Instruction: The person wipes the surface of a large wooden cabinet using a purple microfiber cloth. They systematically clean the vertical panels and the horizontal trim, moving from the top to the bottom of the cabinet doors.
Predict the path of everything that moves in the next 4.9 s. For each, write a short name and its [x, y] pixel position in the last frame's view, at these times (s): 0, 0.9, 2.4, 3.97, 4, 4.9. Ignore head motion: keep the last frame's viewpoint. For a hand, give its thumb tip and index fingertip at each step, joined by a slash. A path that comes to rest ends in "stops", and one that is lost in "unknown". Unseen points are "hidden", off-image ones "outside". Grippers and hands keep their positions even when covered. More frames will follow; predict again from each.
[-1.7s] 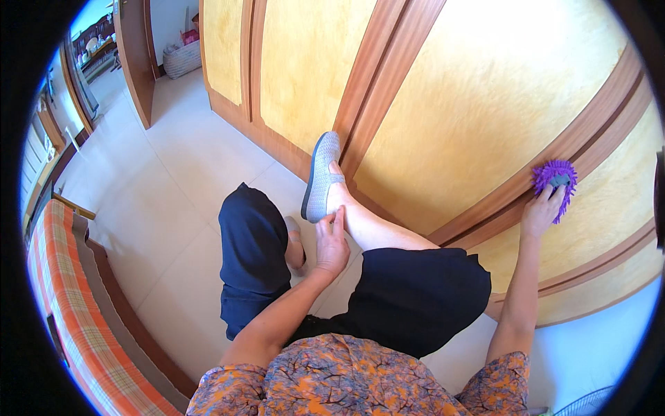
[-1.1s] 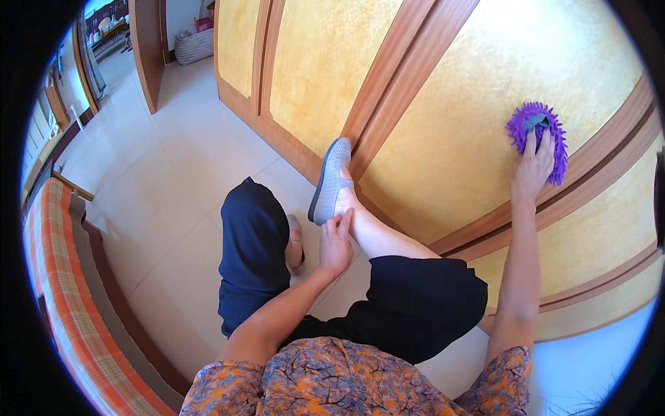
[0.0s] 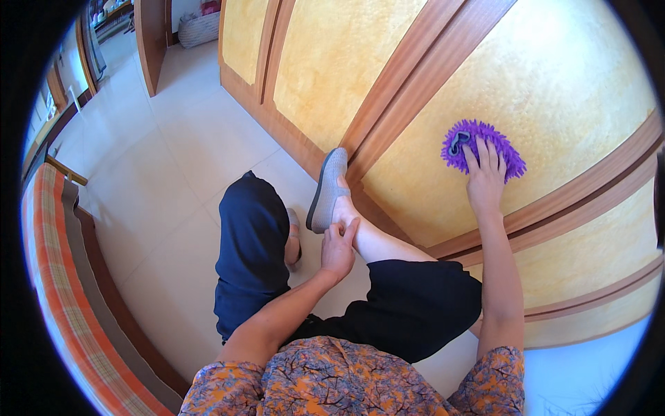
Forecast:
purple microfiber cloth: [482, 151] [475, 159] [505, 136] [502, 119] [473, 145] [516, 247]
left hand: [345, 243]/[356, 220] [359, 216]/[351, 220] [344, 229]/[341, 240] [371, 271]/[368, 259] [373, 271]/[370, 258] [346, 307]/[352, 293]
right hand: [478, 167]/[468, 146] [473, 175]/[463, 156] [499, 153]/[494, 131] [478, 147]/[477, 131] [464, 156]/[461, 141] [494, 256]/[514, 240]

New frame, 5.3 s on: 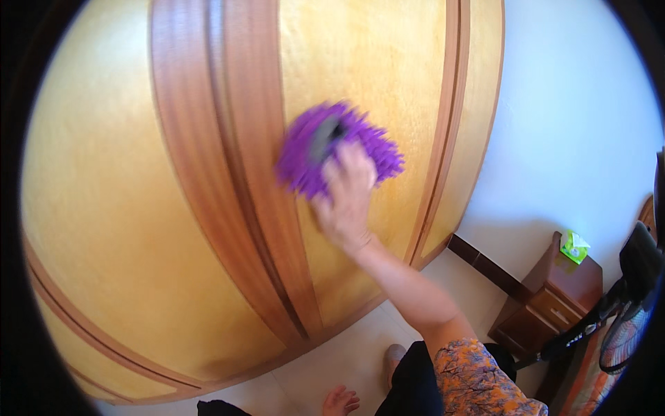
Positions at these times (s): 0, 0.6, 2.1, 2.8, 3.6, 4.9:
purple microfiber cloth: [337, 151] [350, 155] [377, 49] [324, 61] [414, 38] [418, 200]
left hand: [348, 393]/[345, 386] [354, 364]/[329, 342] [375, 70]/[375, 37] [329, 91]/[330, 47] [421, 60]/[421, 28] [411, 214]/[420, 201]
right hand: [314, 194]/[321, 158] [337, 189]/[340, 158] [381, 274]/[373, 256] [380, 273]/[371, 263] [389, 291]/[383, 284] [399, 285]/[397, 286]

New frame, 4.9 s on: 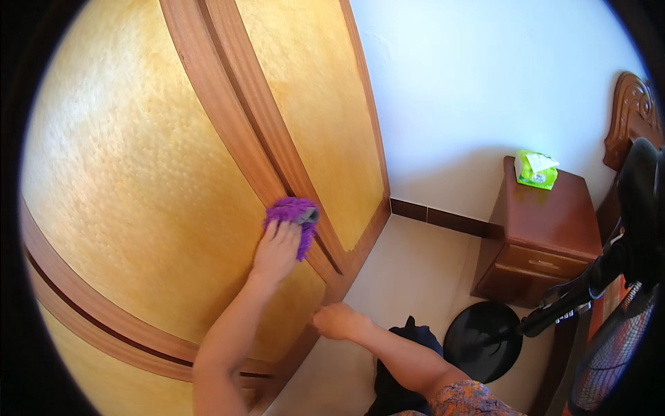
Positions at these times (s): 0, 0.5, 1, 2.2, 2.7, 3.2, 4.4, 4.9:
purple microfiber cloth: [293, 225] [224, 254] [114, 315] hidden [41, 264] [94, 302] [135, 382] [123, 342]
left hand: [292, 246]/[295, 225] [237, 282]/[228, 255] [140, 329]/[111, 316] unknown
right hand: [322, 324]/[322, 323] [320, 332]/[318, 330] [326, 326]/[327, 325] [329, 335]/[318, 330] [318, 339]/[312, 333] [311, 348]/[304, 343] [356, 311]/[349, 310] [350, 327]/[342, 319]

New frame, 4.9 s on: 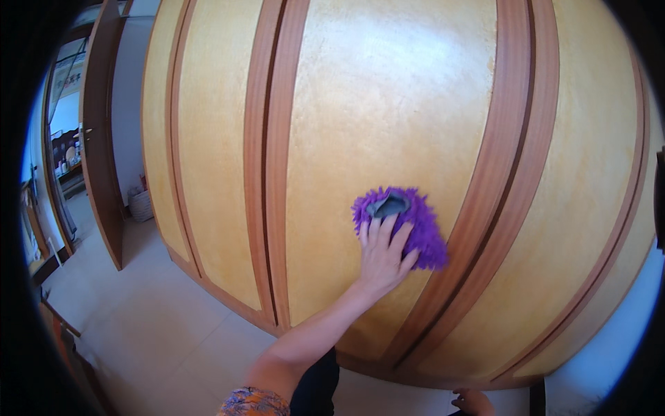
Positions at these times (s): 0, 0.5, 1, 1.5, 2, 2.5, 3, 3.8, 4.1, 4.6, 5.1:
purple microfiber cloth: [401, 226] [421, 271] [433, 288] [456, 236] [480, 228] [447, 292] [443, 298] [454, 321] [506, 239] [452, 288] [421, 280]
left hand: [415, 250]/[407, 224] [423, 295]/[430, 277] [430, 311]/[439, 297] [461, 266]/[464, 244] [489, 252]/[490, 233] [442, 307]/[450, 301] [441, 320]/[448, 310] [446, 334]/[455, 331] [506, 269]/[513, 253] [444, 306]/[451, 299] [419, 302]/[430, 284]

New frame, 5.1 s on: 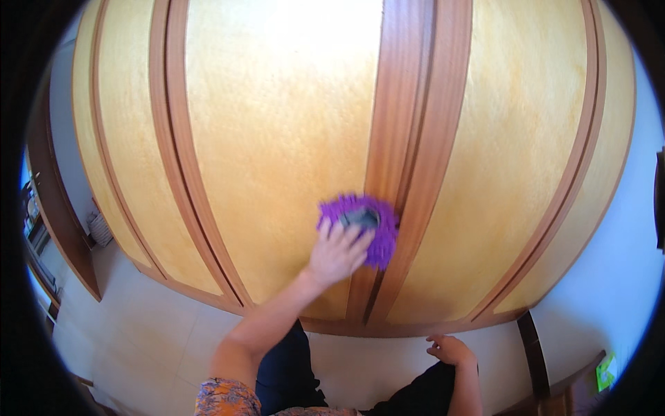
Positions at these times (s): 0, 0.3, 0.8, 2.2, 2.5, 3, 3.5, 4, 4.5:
purple microfiber cloth: [359, 230] [317, 233] [327, 264] [249, 254] [229, 180] [228, 256] [219, 233] [228, 244] [238, 231]
left hand: [364, 253]/[369, 233] [327, 255]/[322, 233] [333, 283]/[334, 271] [266, 265]/[241, 246] [249, 188]/[218, 166] [238, 256]/[215, 247] [227, 234]/[202, 226] [234, 249]/[213, 238] [247, 232]/[233, 216]
right hand: [429, 351]/[430, 340] [432, 354]/[434, 343] [425, 348]/[427, 337] [367, 338]/[363, 326] [345, 335]/[340, 324] [367, 339]/[364, 327] [375, 343]/[372, 332] [375, 345]/[372, 336] [364, 335]/[364, 332]

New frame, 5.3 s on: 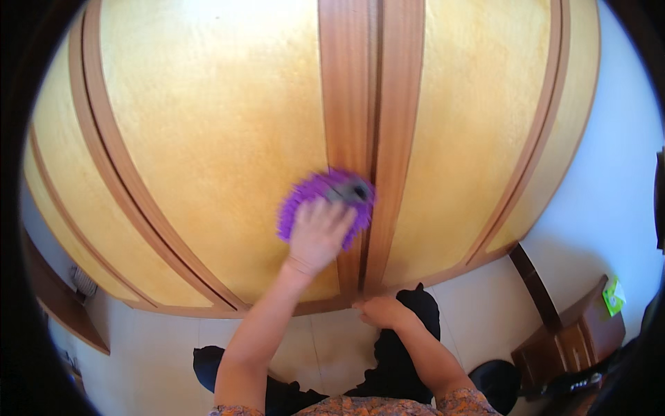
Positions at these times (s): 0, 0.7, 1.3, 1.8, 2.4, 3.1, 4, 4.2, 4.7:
purple microfiber cloth: [327, 208] [338, 233] [297, 218] [184, 242] [260, 311] [266, 316] [302, 314] [321, 310] [294, 278]
left hand: [338, 227]/[348, 211] [343, 253]/[349, 235] [319, 232]/[307, 216] [193, 242]/[167, 239] [250, 307]/[256, 303] [255, 315]/[259, 306] [292, 307]/[298, 300] [313, 308]/[320, 306] [288, 282]/[282, 273]
right hand: [363, 315]/[356, 304] [366, 322]/[359, 310] [369, 323]/[359, 311] [375, 322]/[367, 311] [370, 324]/[362, 313] stops

